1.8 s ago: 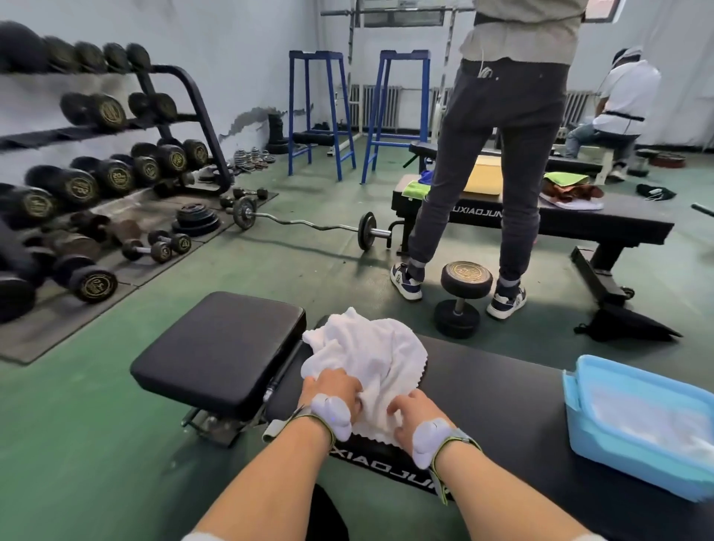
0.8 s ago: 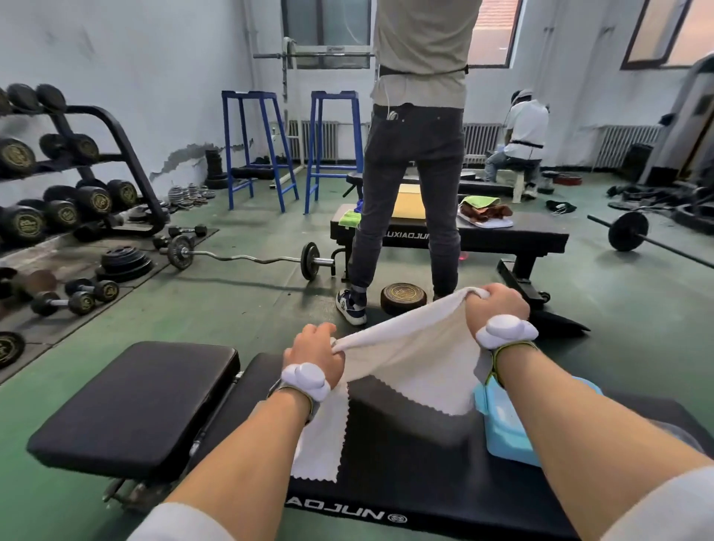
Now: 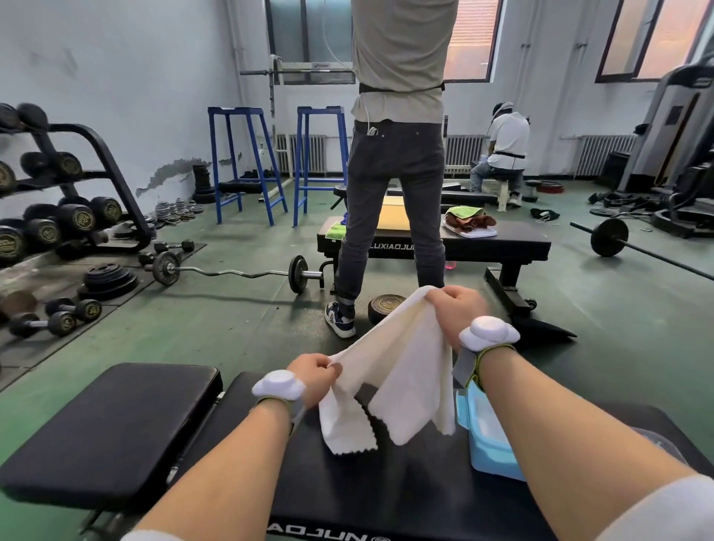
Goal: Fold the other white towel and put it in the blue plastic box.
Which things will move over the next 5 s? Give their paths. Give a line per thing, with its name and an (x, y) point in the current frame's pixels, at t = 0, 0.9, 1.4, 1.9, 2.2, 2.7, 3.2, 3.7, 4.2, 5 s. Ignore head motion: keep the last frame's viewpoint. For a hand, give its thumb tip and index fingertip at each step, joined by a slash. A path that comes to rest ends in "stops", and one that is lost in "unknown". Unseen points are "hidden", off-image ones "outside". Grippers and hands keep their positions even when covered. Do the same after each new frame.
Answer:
white towel: (396, 368) (371, 403) (371, 420) (394, 408) (396, 408) (380, 385) (335, 348) (330, 308) (353, 340) (315, 345)
left hand: (338, 363)/(338, 377) (312, 344)/(314, 347) (340, 316)/(335, 320) (395, 309)/(397, 317) (396, 306)/(399, 319) (379, 276)/(388, 279) (352, 222)/(359, 222) (289, 194)/(296, 194) (254, 284)/(263, 281) (302, 239)/(308, 239)
right hand: (434, 292)/(438, 310) (432, 330)/(432, 320) (439, 298)/(446, 322) (394, 307)/(399, 326) (391, 306)/(392, 312) (407, 307)/(392, 272) (359, 288)/(363, 268) (395, 347)/(404, 338) (435, 275)/(432, 281) (369, 392)/(383, 369)

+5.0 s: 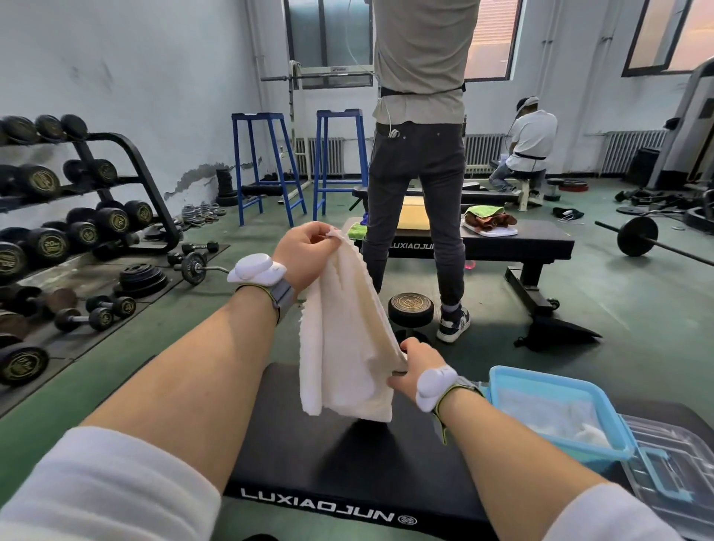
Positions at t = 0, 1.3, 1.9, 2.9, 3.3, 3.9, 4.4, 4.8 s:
white towel: (346, 332) (377, 371) (387, 366) (385, 354) (400, 339) (410, 368) (400, 369) (409, 416)
left hand: (335, 234)/(341, 234) (336, 268)/(336, 274) (401, 262)/(395, 264) (396, 273)/(399, 264) (360, 287)/(359, 280) (365, 288)/(364, 285) (366, 385)/(370, 378) (377, 458)/(379, 457)
right hand: (396, 378)/(408, 358) (420, 267)/(431, 278) (397, 265)/(399, 268) (423, 308)/(411, 275) (415, 291)/(433, 286) (441, 290)/(449, 286) (438, 397)/(440, 386) (441, 466)/(454, 463)

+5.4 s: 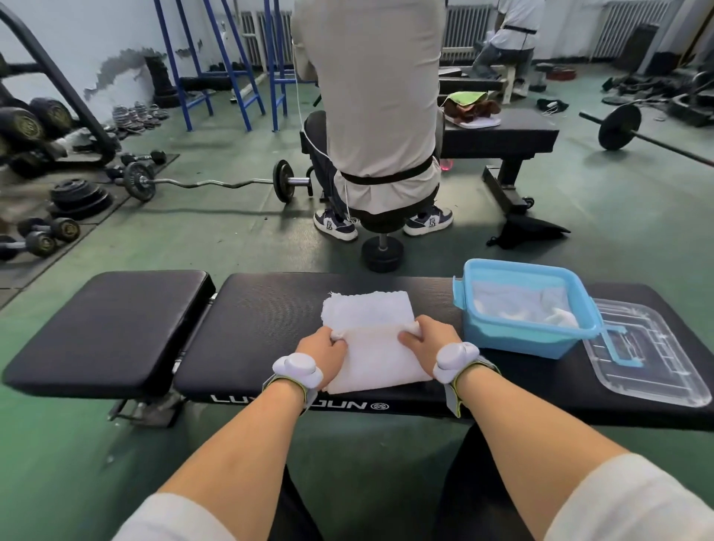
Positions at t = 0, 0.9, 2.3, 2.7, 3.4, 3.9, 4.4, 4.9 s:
white towel: (373, 340) (372, 334) (377, 345) (379, 346) (373, 345) (477, 267) (530, 286) (535, 297)
left hand: (338, 338)/(334, 350) (344, 377)/(347, 336) (374, 342)/(373, 316) (376, 339)/(374, 316) (341, 337)/(331, 344) (438, 262)/(432, 263) (490, 278)/(471, 266) (495, 290)/(508, 279)
right hand: (402, 332)/(416, 339) (406, 363)/(402, 327) (385, 335)/(389, 314) (386, 334)/(388, 314) (401, 326)/(414, 341) (520, 255)/(524, 265) (584, 279)/(577, 298) (571, 300)/(549, 287)

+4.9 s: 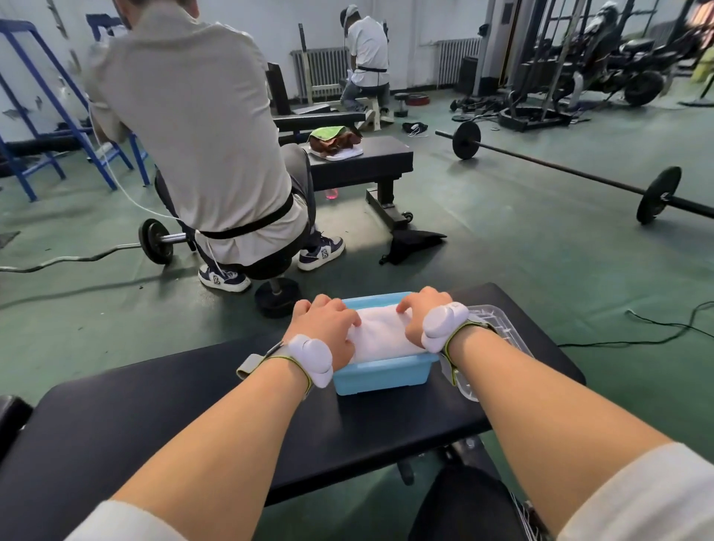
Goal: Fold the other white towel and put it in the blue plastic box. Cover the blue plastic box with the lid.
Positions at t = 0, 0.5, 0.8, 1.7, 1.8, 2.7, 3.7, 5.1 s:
white towel: (382, 332) (376, 338) (317, 357) (274, 366) (274, 364) (284, 372) (283, 370) hidden
blue plastic box: (383, 348) (376, 345) (316, 369) (282, 381) (282, 381) (282, 381) (283, 385) hidden
clear lid with blue handle: (495, 340) (495, 340) (495, 340) (488, 348) (481, 354) (303, 321) (299, 356) hidden
left hand: (345, 335)/(358, 318) (338, 348)/(355, 335) (277, 371)/(298, 358) (337, 369)/(339, 357) (337, 370)/(338, 355) (220, 318)/(220, 312) (232, 370)/(219, 378) (277, 364)/(282, 364)
right hand: (413, 327)/(397, 316) (418, 350)/(399, 333) (350, 357)/(338, 341) (461, 412)/(462, 390) (459, 421)/(458, 400) (340, 255)/(336, 251) (344, 344)/(347, 324) unknown

